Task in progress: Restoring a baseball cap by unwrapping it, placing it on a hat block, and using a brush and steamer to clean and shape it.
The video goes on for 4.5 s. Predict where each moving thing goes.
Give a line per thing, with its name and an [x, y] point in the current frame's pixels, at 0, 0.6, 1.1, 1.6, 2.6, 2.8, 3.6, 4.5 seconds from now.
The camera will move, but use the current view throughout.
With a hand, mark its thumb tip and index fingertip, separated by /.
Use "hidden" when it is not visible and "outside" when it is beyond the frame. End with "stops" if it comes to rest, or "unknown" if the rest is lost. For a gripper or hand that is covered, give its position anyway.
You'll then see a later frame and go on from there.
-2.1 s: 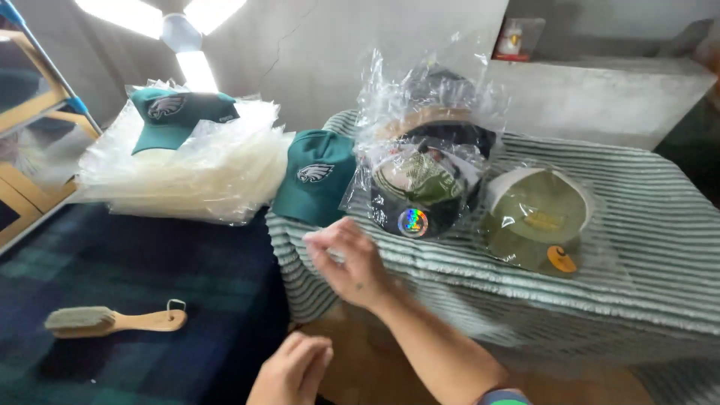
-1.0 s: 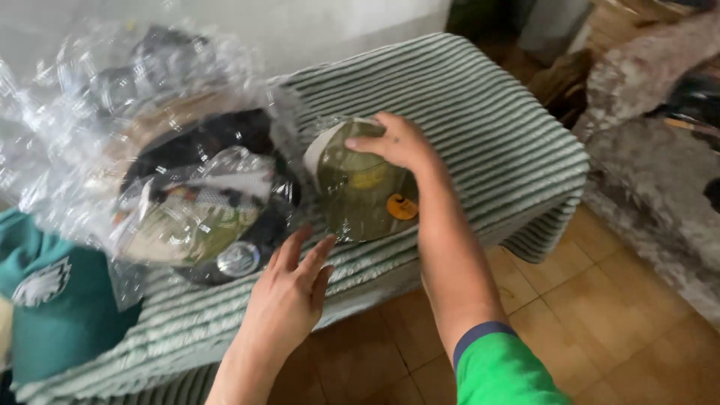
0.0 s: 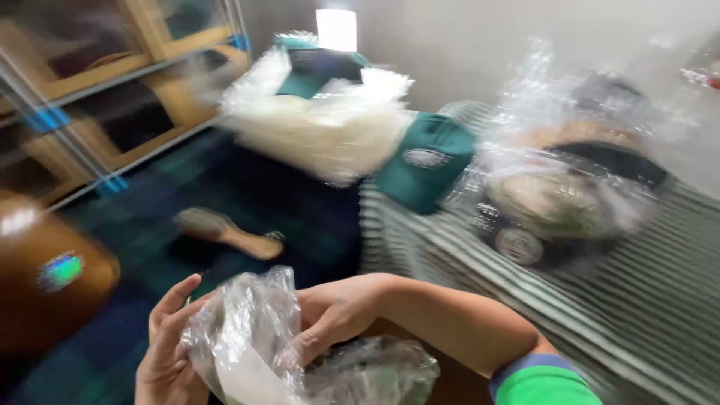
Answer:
olive and white trucker cap: [253, 366] [164, 366] [118, 349] [134, 359] [156, 353] [161, 357] [147, 361] [112, 379]
clear plastic bag: [281, 343] [138, 319] [146, 319] [197, 317] [208, 310] [209, 310] [214, 321] [237, 340]
left hand: [225, 346]/[210, 316] outside [14, 360]/outside [36, 361]/[8, 367] [53, 400]/[35, 381] [44, 398]/[34, 375] [166, 335]/[139, 307] [282, 277]/[245, 242]
right hand: [295, 359]/[269, 361] [125, 189]/[124, 147] [214, 195]/[217, 212] [274, 225]/[288, 227] [288, 225]/[289, 220] [289, 208]/[289, 206] [297, 242]/[299, 220] [242, 225]/[253, 206]

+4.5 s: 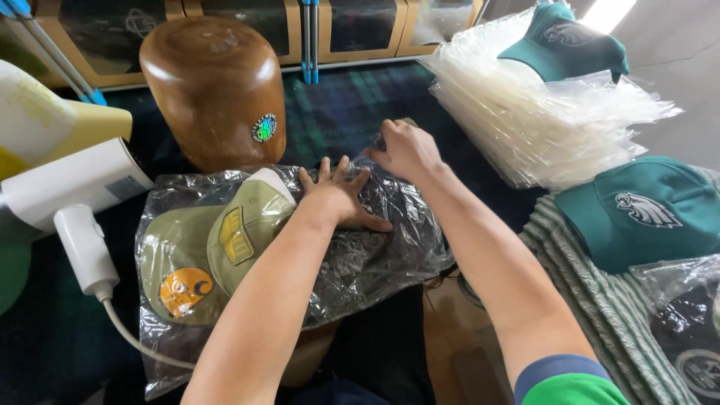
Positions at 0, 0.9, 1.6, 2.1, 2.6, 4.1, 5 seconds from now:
clear plastic bag: [326, 264] [325, 259] [329, 255] [330, 257] [327, 255] [301, 244] [303, 242]
left hand: [399, 228]/[367, 171] [398, 230]/[367, 173] [396, 230]/[367, 171] [395, 228]/[366, 170] [395, 226]/[367, 169] [406, 232]/[375, 197] [406, 236]/[379, 198]
right hand: [368, 152]/[385, 137] [378, 140]/[373, 141] [372, 161]/[390, 158] [405, 135]/[419, 144] [390, 152]/[393, 155] [451, 242]/[463, 240] [436, 209]/[444, 201]

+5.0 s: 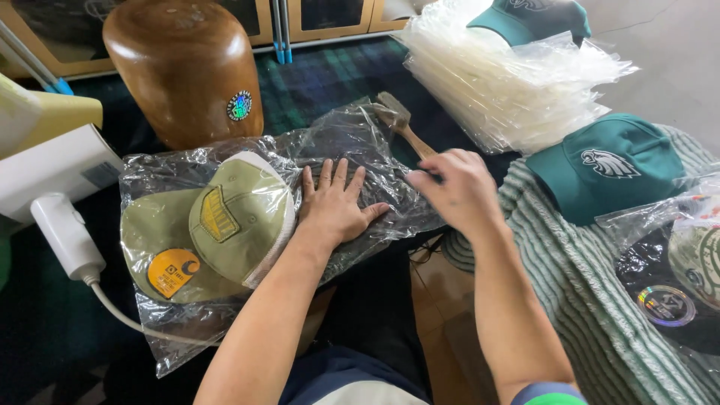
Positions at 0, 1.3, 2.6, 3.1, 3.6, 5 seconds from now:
olive and white trucker cap: [210, 231] [238, 239] hidden [258, 179] [231, 136] [211, 96]
clear plastic bag: [290, 214] [323, 208] [325, 211] [313, 240] stops
left hand: [389, 202]/[361, 170] [214, 200]/[183, 177] [199, 211]/[162, 195] [216, 192]/[190, 169] [151, 148]/[150, 143] outside/[142, 18]
right hand: [415, 174]/[423, 166] [404, 121]/[381, 127] unknown

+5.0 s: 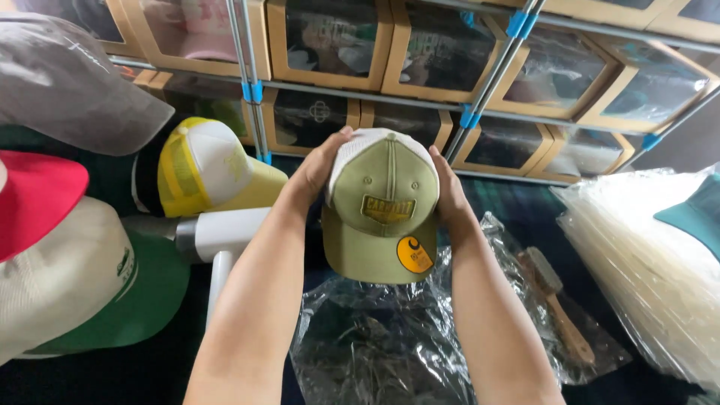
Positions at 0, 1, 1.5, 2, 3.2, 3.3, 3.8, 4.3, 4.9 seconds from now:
clear plastic bag: [394, 337] [394, 337] [394, 337] [394, 337] [394, 337] [394, 337] [405, 359] [401, 347] [392, 354]
left hand: [359, 126]/[362, 136] [329, 178]/[325, 166] [346, 126]/[350, 133] [340, 126]/[349, 147] [342, 278]/[340, 291] [385, 345]/[377, 326] [401, 390]/[376, 319] [385, 363]/[358, 295] [499, 312]/[498, 273]
right hand: [437, 143]/[414, 163] [437, 202]/[433, 189] [423, 131]/[401, 147] [425, 134]/[405, 154] [460, 215]/[467, 194] [462, 270]/[462, 245] [444, 326]/[457, 288] [441, 306]/[450, 267] outside

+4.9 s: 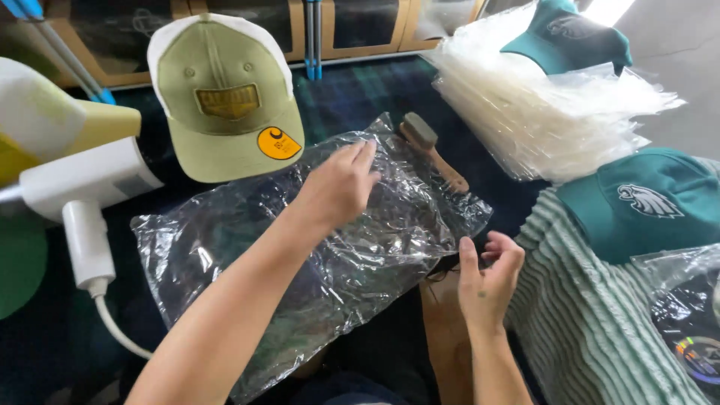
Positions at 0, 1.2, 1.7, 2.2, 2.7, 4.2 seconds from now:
clear plastic bag: [321, 259] [359, 251] [349, 262] [353, 261] [354, 258] [394, 256]
left hand: [374, 177]/[367, 143] [362, 132]/[374, 129] [380, 143]/[384, 152] [393, 180]/[389, 157] [373, 191]/[366, 165] [303, 253]/[321, 252]
right hand: [463, 240]/[488, 233] [500, 238]/[489, 238] [500, 235]/[493, 233] [452, 221]/[460, 199] [450, 229]/[455, 199] [482, 297]/[479, 261]

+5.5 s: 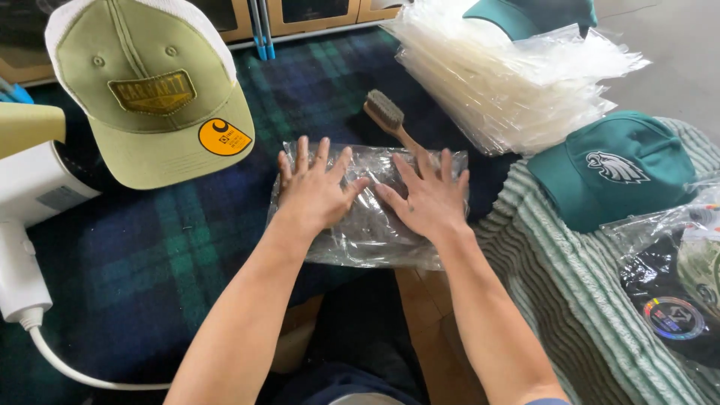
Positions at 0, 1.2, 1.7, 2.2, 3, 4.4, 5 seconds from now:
clear plastic bag: [371, 208] [372, 215] [371, 199] outside [524, 47] [528, 95] [528, 95]
teal Eagles cap: [534, 15] [534, 15] [534, 15] [530, 9] hidden [510, 32] outside
left hand: [369, 176]/[351, 149] [356, 204]/[331, 194] [349, 235]/[353, 234] outside [482, 8]/[479, 9] [497, 30]/[470, 30] [468, 6]/[451, 17]
right hand: [381, 189]/[398, 159] [438, 175]/[453, 141] [543, 141]/[562, 124] outside outside [518, 39]/[551, 52] outside

